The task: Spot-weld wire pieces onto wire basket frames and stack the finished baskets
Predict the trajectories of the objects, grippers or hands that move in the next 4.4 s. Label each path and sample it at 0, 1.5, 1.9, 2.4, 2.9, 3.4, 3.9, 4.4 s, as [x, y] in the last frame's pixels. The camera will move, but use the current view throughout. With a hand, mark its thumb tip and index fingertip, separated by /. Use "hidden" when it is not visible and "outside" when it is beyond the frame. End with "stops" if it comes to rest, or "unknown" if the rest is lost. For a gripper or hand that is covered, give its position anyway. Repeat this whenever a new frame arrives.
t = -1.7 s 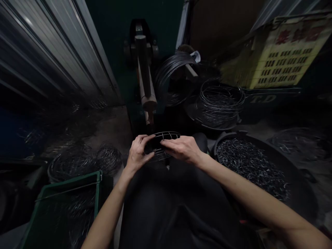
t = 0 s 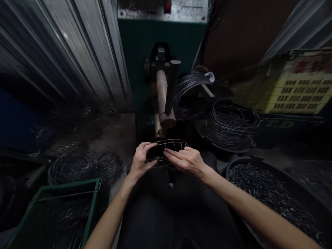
round wire basket frame: [167, 152] [172, 158] [171, 160] [173, 160] [173, 164] [169, 163] [167, 159] [166, 149]
short bent wire piece: hidden hidden [262, 210] [205, 181] [169, 160] [167, 158] [165, 153] [164, 145]
left hand: [156, 157]/[156, 145] [157, 166]/[151, 150] [157, 165]/[151, 149] [160, 165]/[161, 150] [159, 168]/[165, 152] [157, 167]/[160, 151] [156, 163]/[158, 148] [154, 154]/[156, 140]
right hand: [172, 156]/[164, 154] [243, 219]/[241, 219] [259, 206]/[259, 207] [205, 188]/[201, 182] [176, 168]/[168, 161] [174, 165]/[165, 162] [173, 161]/[164, 160] [171, 152]/[162, 151]

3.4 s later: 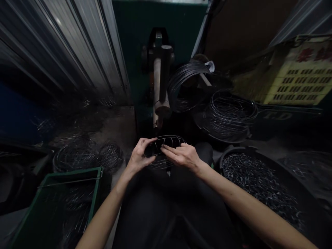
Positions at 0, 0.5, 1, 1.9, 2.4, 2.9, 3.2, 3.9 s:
round wire basket frame: [165, 150] [162, 146] [162, 137] [158, 138] [157, 141] [171, 148] [166, 149] [163, 140]
short bent wire piece: [162, 145] [161, 141] [160, 133] hidden hidden hidden hidden hidden
short bent wire piece: hidden hidden hidden hidden [252, 188] [171, 148] [164, 144] [160, 136]
left hand: [154, 154]/[156, 139] [153, 150]/[154, 136] [151, 142]/[153, 129] [147, 146]/[135, 131] [146, 149]/[136, 134] [160, 153]/[162, 140] [156, 152]/[158, 139] [154, 144]/[153, 132]
right hand: [169, 152]/[161, 149] [168, 148]/[160, 148] [167, 141]/[158, 140] [232, 197]/[228, 191] [252, 190]/[250, 189] [174, 155]/[170, 148] [170, 150]/[162, 148] [167, 142]/[160, 141]

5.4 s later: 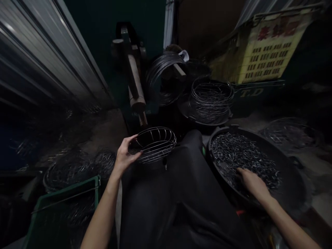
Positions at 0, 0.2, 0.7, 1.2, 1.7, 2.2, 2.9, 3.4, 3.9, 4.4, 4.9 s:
round wire basket frame: [153, 145] [154, 144] [153, 144] [160, 146] [156, 145] [153, 140] [150, 134] [145, 134] [149, 139] [153, 143] [151, 144]
short bent wire piece: hidden [232, 160] [210, 164] [169, 149] [154, 140] [150, 137] [147, 131] [147, 132] hidden hidden hidden
left hand: [142, 150]/[137, 135] [142, 150]/[140, 136] [142, 150]/[140, 136] [148, 152]/[152, 136] [144, 151]/[145, 136] [141, 148]/[142, 133] [138, 142]/[139, 128] [136, 142]/[127, 127] unknown
right hand: [238, 173]/[236, 173] [231, 161]/[235, 162] [215, 167]/[210, 169] [170, 152]/[167, 148] [160, 145]/[153, 145] [157, 143]/[151, 144] [154, 136]/[146, 138] [156, 138]/[148, 138] [228, 177]/[225, 175] [235, 168]/[233, 169] [208, 174]/[211, 177]

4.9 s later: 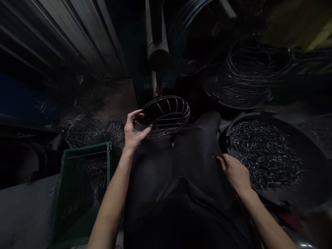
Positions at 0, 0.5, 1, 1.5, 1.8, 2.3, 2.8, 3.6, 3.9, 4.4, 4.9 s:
round wire basket frame: [162, 117] [159, 115] [165, 119] [171, 124] [168, 123] [166, 119] [164, 119] [162, 115] [164, 112] [163, 106] [162, 103]
short bent wire piece: [215, 157] [213, 158] [214, 149] [170, 119] [166, 121] [165, 121] [162, 117] [160, 116] [161, 112] [161, 106] [159, 102]
left hand: [151, 126]/[140, 111] [153, 123]/[145, 107] [155, 124]/[152, 109] [160, 129]/[163, 114] [157, 129]/[160, 114] [155, 127]/[155, 112] [154, 127]/[154, 113] [151, 124]/[150, 111] [152, 122]/[151, 108] [152, 117]/[150, 102] [151, 112]/[149, 98]
right hand: [218, 157]/[219, 160] [216, 160]/[215, 160] [214, 150]/[213, 147] [176, 128]/[168, 119] [174, 125]/[165, 123] [168, 124]/[165, 122] [167, 122]/[161, 118] [167, 119]/[158, 119] [168, 117]/[159, 116] [167, 111]/[158, 110] [166, 106]/[157, 106]

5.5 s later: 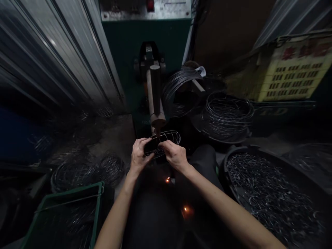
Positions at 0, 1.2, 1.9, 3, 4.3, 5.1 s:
round wire basket frame: [162, 143] [164, 153] [175, 162] [163, 150] [160, 153] [169, 164]
short bent wire piece: hidden hidden [175, 160] [161, 147] hidden hidden
left hand: [152, 151]/[150, 139] [151, 161]/[147, 147] [160, 169]/[165, 151] [149, 159]/[152, 144] [149, 162]/[138, 148] [160, 166]/[156, 154]
right hand: [163, 147]/[157, 145] [252, 205]/[256, 211] [179, 169]/[173, 160] [166, 154]/[161, 153] [242, 206]/[241, 206] [203, 181]/[200, 177]

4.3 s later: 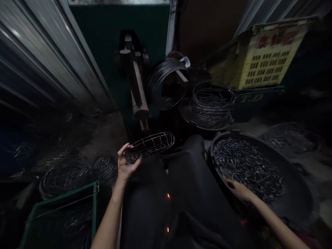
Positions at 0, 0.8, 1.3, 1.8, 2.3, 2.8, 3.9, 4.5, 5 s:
round wire basket frame: [150, 147] [158, 156] [157, 156] [154, 150] [152, 143] [152, 143] [151, 138] [152, 147] [156, 149]
short bent wire piece: hidden [189, 169] [155, 153] [151, 148] [150, 142] [150, 143] [149, 136] hidden hidden
left hand: [140, 156]/[127, 144] [150, 159]/[146, 148] [149, 161]/[147, 148] [146, 157]/[142, 145] [145, 151]/[140, 140] [144, 150]/[140, 140] [142, 146]/[137, 134] [143, 155]/[129, 143] [146, 155]/[140, 143]
right hand: [226, 185]/[226, 185] [190, 167]/[188, 164] [162, 157]/[155, 155] [158, 153]/[152, 153] [156, 147]/[152, 147] [155, 148]/[151, 148] [153, 142]/[147, 142] unknown

